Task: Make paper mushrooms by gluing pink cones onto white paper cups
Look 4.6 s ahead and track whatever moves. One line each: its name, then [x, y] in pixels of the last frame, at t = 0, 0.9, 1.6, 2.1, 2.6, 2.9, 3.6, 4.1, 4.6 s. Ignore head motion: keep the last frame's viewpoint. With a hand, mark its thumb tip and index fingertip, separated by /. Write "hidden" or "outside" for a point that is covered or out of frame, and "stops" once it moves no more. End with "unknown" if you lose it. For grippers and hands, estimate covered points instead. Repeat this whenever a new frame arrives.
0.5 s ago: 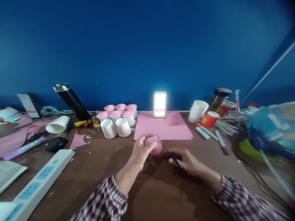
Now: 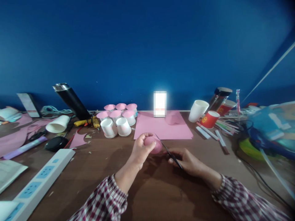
black-handled scissors: [170, 154] [177, 143] [175, 145] [172, 151] stops
pink paper circle: [153, 145] [153, 141] [157, 140] [164, 147] [167, 147] [178, 133] [164, 125] [157, 125] [157, 125]
left hand: [157, 142]/[153, 135] [153, 135]/[151, 132] [154, 137]/[153, 133] [162, 144]/[160, 140] [162, 143]/[160, 141] [168, 151]/[165, 150] [171, 162]/[173, 160] stops
right hand: [168, 161]/[161, 153] [174, 148]/[181, 147] [179, 152]/[177, 146] [172, 148]/[169, 146] [174, 146]/[174, 148] [183, 136]/[184, 138] [171, 125]/[171, 127] [168, 119]/[168, 114] [168, 122]/[168, 115]

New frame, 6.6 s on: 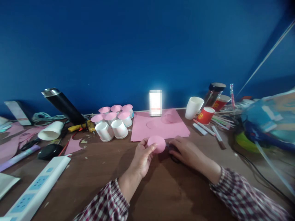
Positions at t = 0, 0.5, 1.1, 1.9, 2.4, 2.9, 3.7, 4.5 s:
black-handled scissors: [170, 149] [170, 149] [179, 150] [182, 167] [180, 147] [167, 150] stops
pink paper circle: [157, 144] [155, 144] [155, 145] [169, 165] [163, 153] [154, 145] stops
left hand: [157, 143]/[154, 139] [155, 142]/[150, 135] [157, 142]/[153, 139] [170, 168]/[168, 158] [164, 153]/[162, 147] [156, 142]/[154, 138] stops
right hand: [171, 150]/[170, 148] [178, 156]/[170, 148] [187, 156]/[176, 146] [187, 173]/[182, 164] [186, 152]/[177, 147] [168, 157]/[161, 150] stops

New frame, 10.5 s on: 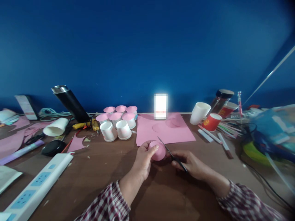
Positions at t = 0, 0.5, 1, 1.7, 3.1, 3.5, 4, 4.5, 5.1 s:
black-handled scissors: [172, 156] [172, 156] [172, 157] [172, 157] [172, 157] [172, 157] [171, 158] [170, 153] [171, 170]
pink paper circle: [157, 150] [157, 151] [157, 152] [156, 152] [156, 152] [156, 152] [155, 153] [147, 143] [154, 147]
left hand: [159, 145]/[157, 142] [160, 146]/[156, 142] [160, 146]/[155, 141] [159, 146]/[155, 140] [159, 148]/[155, 140] [159, 147]/[155, 140] [159, 147]/[155, 140] [145, 135]/[144, 132] [152, 138]/[151, 135]
right hand: [171, 163]/[164, 158] [172, 165]/[165, 159] [172, 164]/[164, 158] [172, 164]/[165, 159] [171, 165]/[164, 160] [172, 165]/[164, 160] [171, 165]/[165, 161] [174, 163]/[177, 157] [187, 183]/[168, 162]

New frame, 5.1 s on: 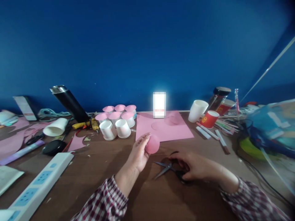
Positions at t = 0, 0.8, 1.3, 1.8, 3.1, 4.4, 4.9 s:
black-handled scissors: [170, 166] [167, 168] [167, 170] [163, 170] stops
pink paper circle: [153, 144] [160, 144] [158, 141] [158, 141] [156, 126] [146, 125] [146, 125]
pink paper circle: hidden hidden hidden hidden hidden [168, 152] [155, 142]
left hand: [150, 135]/[149, 133] [155, 141]/[154, 136] [153, 139]/[151, 135] [153, 139]/[151, 134] [163, 150]/[165, 145] [162, 144]/[165, 144] [155, 141]/[155, 137]
right hand: [185, 178]/[167, 159] [182, 180]/[165, 160] [178, 181]/[162, 162] [174, 183]/[159, 161] [161, 123]/[161, 116] [172, 148]/[160, 144] [167, 165]/[166, 158]

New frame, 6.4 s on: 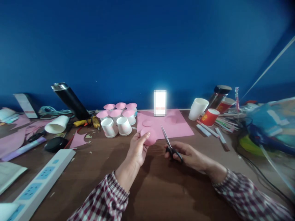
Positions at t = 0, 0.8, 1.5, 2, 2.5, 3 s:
pink paper circle: [148, 136] [155, 142] stops
left hand: [151, 132]/[148, 130] [158, 137]/[156, 136] stops

